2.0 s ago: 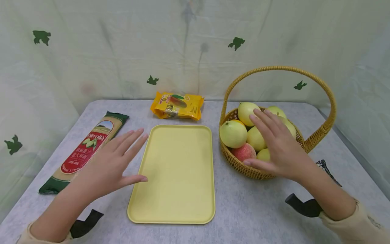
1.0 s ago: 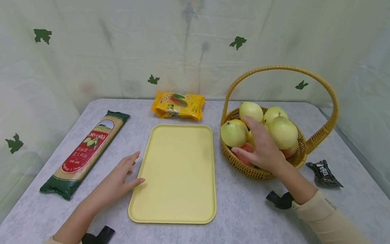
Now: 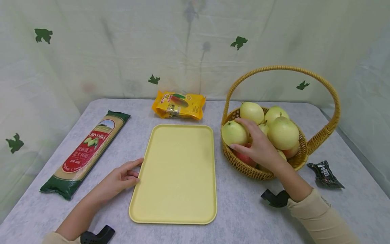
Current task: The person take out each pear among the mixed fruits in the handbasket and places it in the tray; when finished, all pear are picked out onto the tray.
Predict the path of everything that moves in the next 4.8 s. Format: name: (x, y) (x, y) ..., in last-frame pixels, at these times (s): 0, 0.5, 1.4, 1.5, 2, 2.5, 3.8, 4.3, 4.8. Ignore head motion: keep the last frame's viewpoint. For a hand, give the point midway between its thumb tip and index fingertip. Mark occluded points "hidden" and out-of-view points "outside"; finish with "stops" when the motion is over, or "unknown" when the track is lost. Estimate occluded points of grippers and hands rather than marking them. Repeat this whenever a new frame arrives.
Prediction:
pale green pear: (235, 134) (235, 135) (180, 131) (179, 133) (176, 130) stops
right hand: (227, 133) (227, 134) (175, 128) (173, 129) (169, 127) (171, 125) (266, 130) (274, 125) (274, 125)

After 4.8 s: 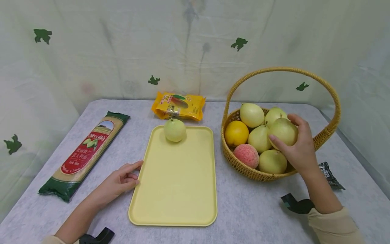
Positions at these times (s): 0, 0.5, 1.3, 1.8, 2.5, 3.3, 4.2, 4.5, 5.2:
pale green pear: (283, 134) (283, 134) (279, 133) (240, 147) (194, 129) stops
right hand: (274, 126) (277, 127) (271, 128) (233, 145) (187, 125) (190, 125) (203, 129) (231, 120) (238, 100)

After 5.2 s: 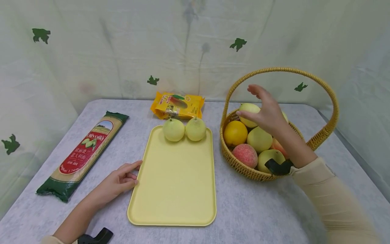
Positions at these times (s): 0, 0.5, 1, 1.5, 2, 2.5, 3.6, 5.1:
pale green pear: (250, 115) (250, 115) (250, 115) (249, 114) (250, 114) (250, 111) (175, 137) (171, 152)
right hand: (237, 100) (238, 101) (239, 105) (239, 109) (239, 109) (240, 106) (168, 134) (165, 142)

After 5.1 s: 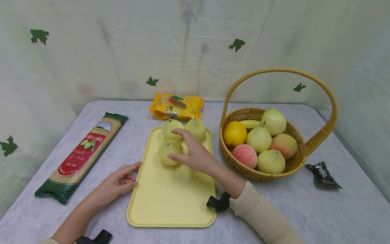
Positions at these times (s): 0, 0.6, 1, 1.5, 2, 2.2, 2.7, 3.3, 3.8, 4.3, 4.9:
pale green pear: (274, 122) (274, 122) (274, 122) (274, 122) (273, 122) (273, 122) (277, 118) (251, 127) (203, 147) (199, 151) (196, 151)
right hand: (165, 143) (229, 127) (264, 112) (270, 111) (270, 113) (269, 114) (273, 113) (246, 124) (198, 145) (193, 148) (191, 149)

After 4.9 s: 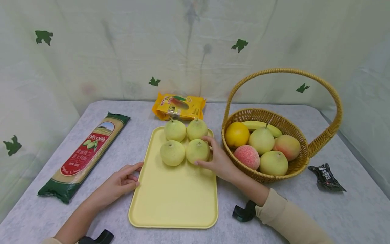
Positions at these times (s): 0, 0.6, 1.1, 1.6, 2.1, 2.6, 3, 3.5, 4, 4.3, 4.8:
pale green pear: (261, 140) (261, 140) (261, 140) (261, 140) (261, 140) (261, 140) (261, 140) (262, 139) (261, 133) (237, 148) (189, 176)
right hand: (193, 149) (224, 144) (255, 127) (260, 124) (259, 126) (257, 132) (253, 135) (252, 135) (254, 131) (230, 147) (179, 175)

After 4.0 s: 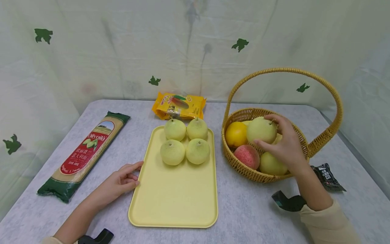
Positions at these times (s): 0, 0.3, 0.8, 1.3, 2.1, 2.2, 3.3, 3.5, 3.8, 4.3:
pale green pear: (261, 132) (237, 147) (189, 175) (176, 183) (169, 180) stops
right hand: (254, 130) (230, 146) (179, 174) (168, 181) (172, 174) (185, 171) (265, 153) (267, 153) (266, 154) (262, 158)

